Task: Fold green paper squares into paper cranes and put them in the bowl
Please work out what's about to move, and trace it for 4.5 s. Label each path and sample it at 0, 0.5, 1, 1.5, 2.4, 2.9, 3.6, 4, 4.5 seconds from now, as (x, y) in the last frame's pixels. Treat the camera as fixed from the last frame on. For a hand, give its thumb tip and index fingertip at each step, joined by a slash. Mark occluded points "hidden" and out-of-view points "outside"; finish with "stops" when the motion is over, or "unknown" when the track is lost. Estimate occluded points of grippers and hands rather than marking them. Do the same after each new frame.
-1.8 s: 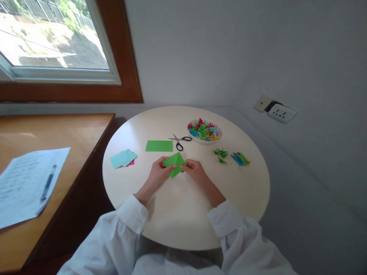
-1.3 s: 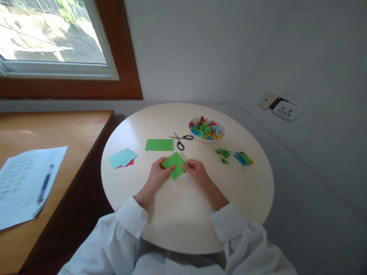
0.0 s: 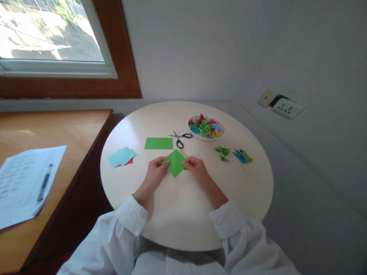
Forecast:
small green origami paper square: (175, 163) (178, 163) (184, 174) (186, 172) stops
left hand: (171, 161)/(172, 162) (171, 165)/(172, 163) (176, 177)/(181, 176) (180, 179)/(183, 178) (177, 174)/(178, 177) stops
right hand: (181, 162)/(184, 167) (183, 164)/(182, 162) (194, 172)/(189, 171) (195, 178)/(189, 177) (191, 171)/(191, 174) stops

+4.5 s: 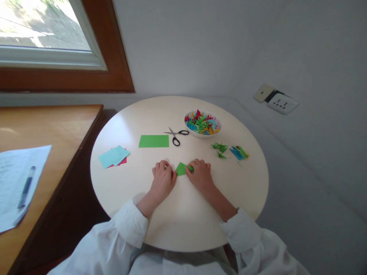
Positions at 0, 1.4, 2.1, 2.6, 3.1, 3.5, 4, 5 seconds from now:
left hand: (175, 172)/(173, 175) (175, 172)/(172, 175) (175, 172)/(173, 171) (173, 173)/(182, 165) stops
right hand: (187, 167)/(189, 170) (187, 166)/(188, 170) (187, 166)/(188, 169) (187, 167)/(189, 170) (187, 167)/(189, 169) (187, 166)/(191, 167) (195, 167)/(193, 165) (190, 182)/(178, 176)

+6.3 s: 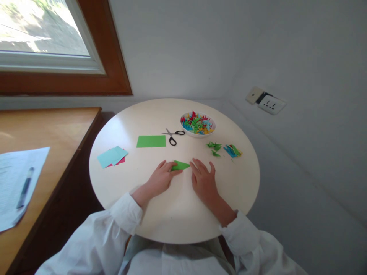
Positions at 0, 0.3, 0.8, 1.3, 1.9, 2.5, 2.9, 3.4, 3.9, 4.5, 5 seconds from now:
small green origami paper square: (180, 166) (179, 166) (177, 167) (178, 166) (178, 165) (178, 165) (179, 165) (182, 165) (181, 166) (178, 159) (180, 157)
left hand: (168, 176)/(183, 171) (167, 177)/(182, 170) (160, 183)/(172, 175) (171, 173)/(171, 169) (175, 172)/(176, 164) (177, 171)/(176, 164) (177, 170)/(178, 161) (177, 171)/(180, 169) (179, 173)/(181, 171) (171, 154)/(173, 161) (174, 161)/(175, 160)
right hand: (194, 173)/(187, 164) (188, 174)/(181, 169) (188, 175)/(181, 170) (188, 175)/(181, 170) (188, 175)/(182, 169) (188, 175)/(182, 169) (188, 175)/(182, 169) (185, 171)/(186, 158) (186, 170)/(185, 171) (188, 163)/(186, 163) (186, 161)/(189, 160)

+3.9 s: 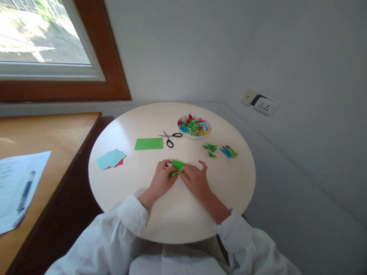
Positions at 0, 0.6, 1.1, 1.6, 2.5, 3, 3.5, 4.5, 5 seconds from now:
small green origami paper square: (177, 167) (175, 160) stops
left hand: (176, 174)/(178, 172) (167, 155)/(170, 162) (171, 162)/(171, 161) (172, 162)/(168, 156) (175, 161)/(175, 160) (175, 162)/(172, 163) (176, 164)/(176, 165) (178, 166)/(173, 170) (176, 166)/(171, 169)
right hand: (182, 171)/(182, 172) (184, 164)/(183, 164) (182, 162)/(186, 161) (180, 161)/(185, 155) (178, 162)/(180, 161) (176, 165)/(176, 164) (177, 165)/(177, 165) (177, 164)/(181, 166) (176, 165)/(177, 164)

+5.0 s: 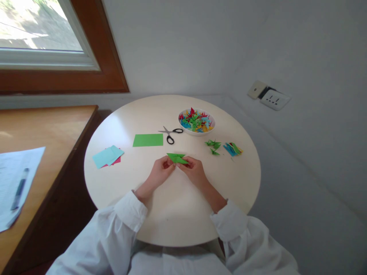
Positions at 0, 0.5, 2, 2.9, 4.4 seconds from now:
left hand: (177, 165)/(172, 168) (177, 167)/(177, 166) (176, 163)/(174, 164) (178, 162)/(173, 157) (178, 163)/(177, 166)

